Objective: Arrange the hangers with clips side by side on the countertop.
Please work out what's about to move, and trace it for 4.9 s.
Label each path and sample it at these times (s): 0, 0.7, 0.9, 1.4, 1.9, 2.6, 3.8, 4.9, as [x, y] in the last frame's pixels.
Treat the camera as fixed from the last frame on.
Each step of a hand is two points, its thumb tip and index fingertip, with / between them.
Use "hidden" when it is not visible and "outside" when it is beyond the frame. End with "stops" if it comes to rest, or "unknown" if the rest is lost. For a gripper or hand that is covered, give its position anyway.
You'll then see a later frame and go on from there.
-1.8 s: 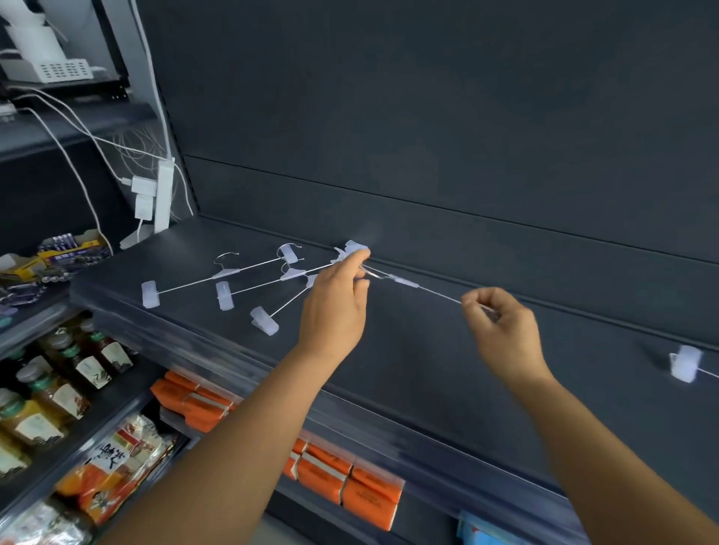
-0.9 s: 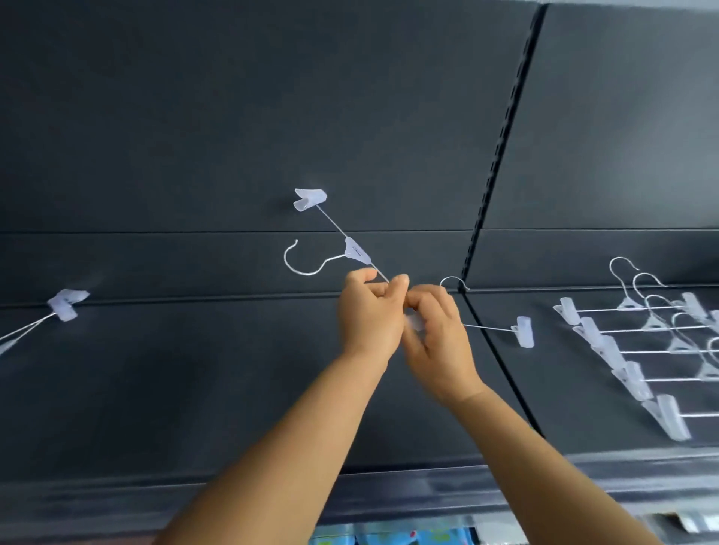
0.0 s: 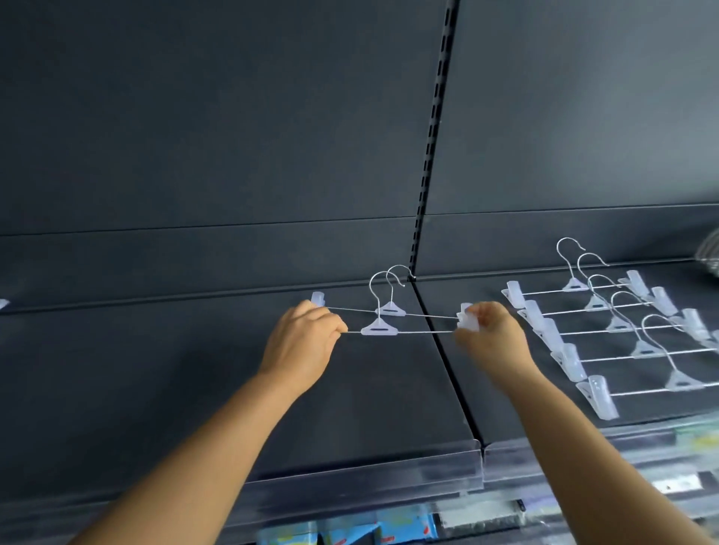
white wire clip hanger: [379, 329] [390, 331] [393, 329] [404, 329] [398, 333] [393, 327] [395, 327] [411, 320]
left hand: [332, 336]/[340, 336] [340, 324]/[333, 330] [342, 328]/[335, 333] [353, 330]/[348, 335] [339, 338]/[321, 310] [328, 334]/[321, 331] [330, 341]/[318, 320] [74, 412]/[56, 376]
right hand: [460, 324]/[462, 315] [463, 320]/[466, 318] [462, 310]/[465, 310] [478, 306]/[476, 305] [475, 308]/[472, 313] [471, 307]/[470, 310] [475, 309]/[485, 328] [170, 392]/[183, 352]

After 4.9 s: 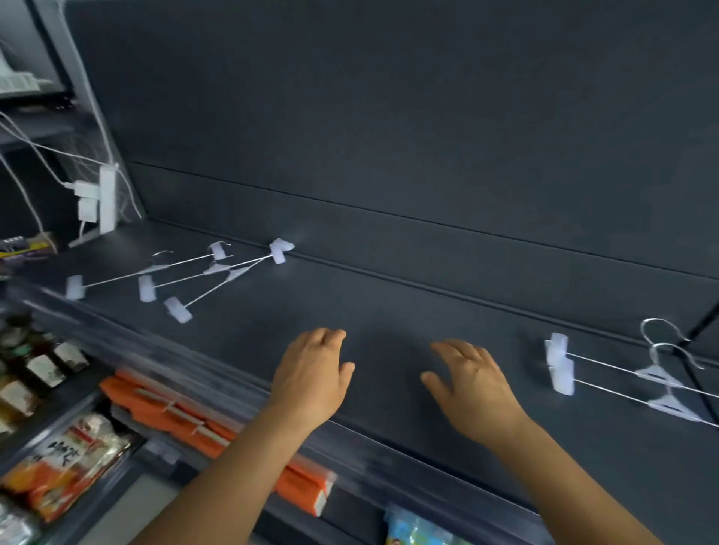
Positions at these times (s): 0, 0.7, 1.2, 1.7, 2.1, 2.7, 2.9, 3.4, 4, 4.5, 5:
white wire clip hanger: [217, 269] [217, 269] [214, 269] [227, 264] [280, 285] [524, 387] [634, 428] [698, 435] [695, 433] [703, 437] [708, 441]
left hand: [354, 352]/[344, 318] [154, 294]/[142, 269] [148, 284]/[137, 263] [149, 271]/[156, 262] [203, 274]/[210, 271] [419, 344]/[427, 342] [509, 374]/[508, 366] [558, 396]/[570, 395] [552, 392]/[562, 385] [553, 394]/[557, 408] [561, 400]/[561, 407]
right hand: [423, 368]/[431, 336] [223, 288]/[236, 257] [267, 263]/[274, 242] [293, 253]/[291, 250] [355, 291]/[348, 292] [664, 444]/[647, 447] outside outside outside outside outside

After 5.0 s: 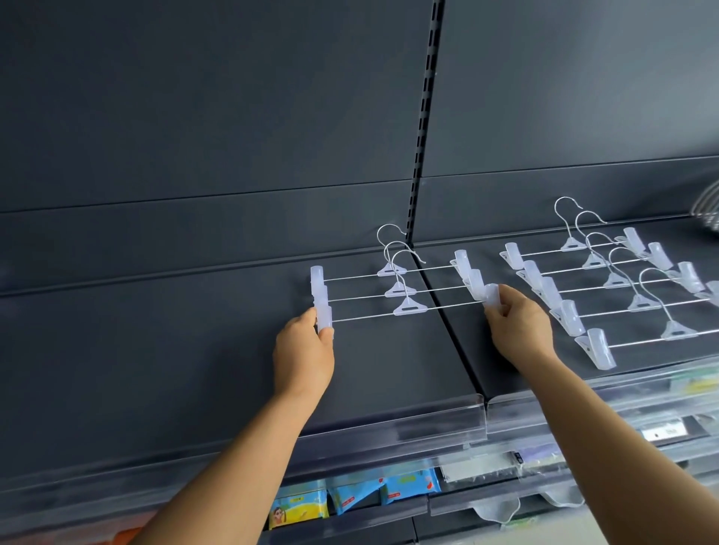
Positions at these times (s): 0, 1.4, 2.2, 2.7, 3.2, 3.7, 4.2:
white wire clip hanger: outside outside outside outside outside outside [58, 320]
left hand: [322, 325]/[325, 331] outside outside outside outside outside outside
right hand: [494, 295]/[499, 316] outside outside outside outside outside/[42, 309] [185, 288]/[209, 315]

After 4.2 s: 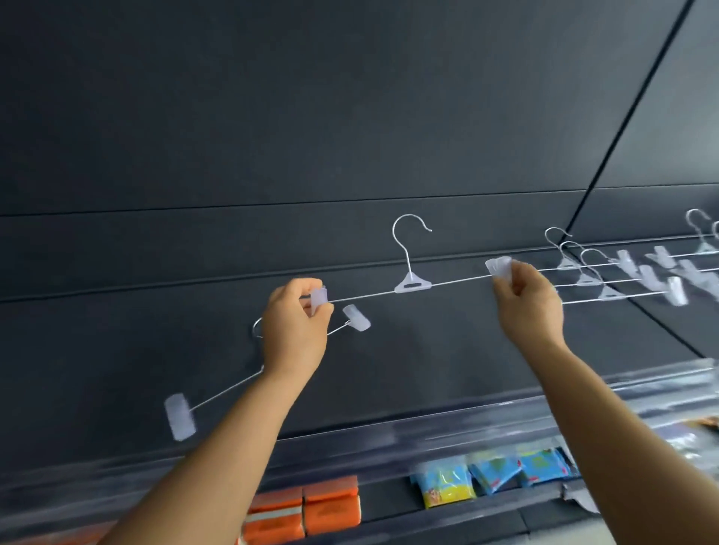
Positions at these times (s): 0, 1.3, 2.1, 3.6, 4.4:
white wire clip hanger: [412, 284] [614, 318] [602, 322] hidden [575, 323]
white wire clip hanger: [261, 372] [261, 372] [261, 372] [261, 372] [314, 334]
left hand: [323, 300]/[324, 284] [572, 320]/[571, 310] [564, 323]/[553, 308] [250, 389]/[203, 355] [217, 377]/[186, 348]
right hand: [503, 263]/[505, 288] [715, 296]/[718, 324] [708, 304]/outside [366, 347]/[361, 305] [392, 302]/[394, 297]

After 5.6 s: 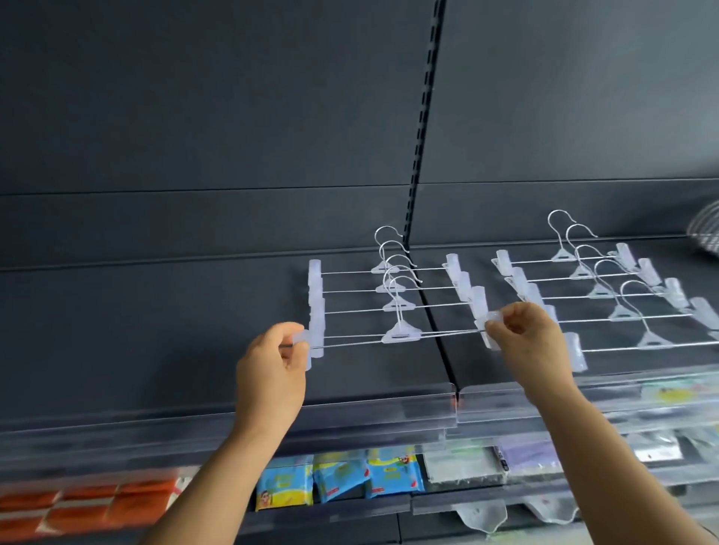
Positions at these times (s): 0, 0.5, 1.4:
white wire clip hanger: [401, 336] [410, 351] [408, 356]
left hand: [297, 341]/[302, 327] [314, 350]/[316, 347] [311, 356]/[310, 349]
right hand: [489, 318]/[494, 323] [500, 338]/[506, 340] [507, 349]/[513, 354]

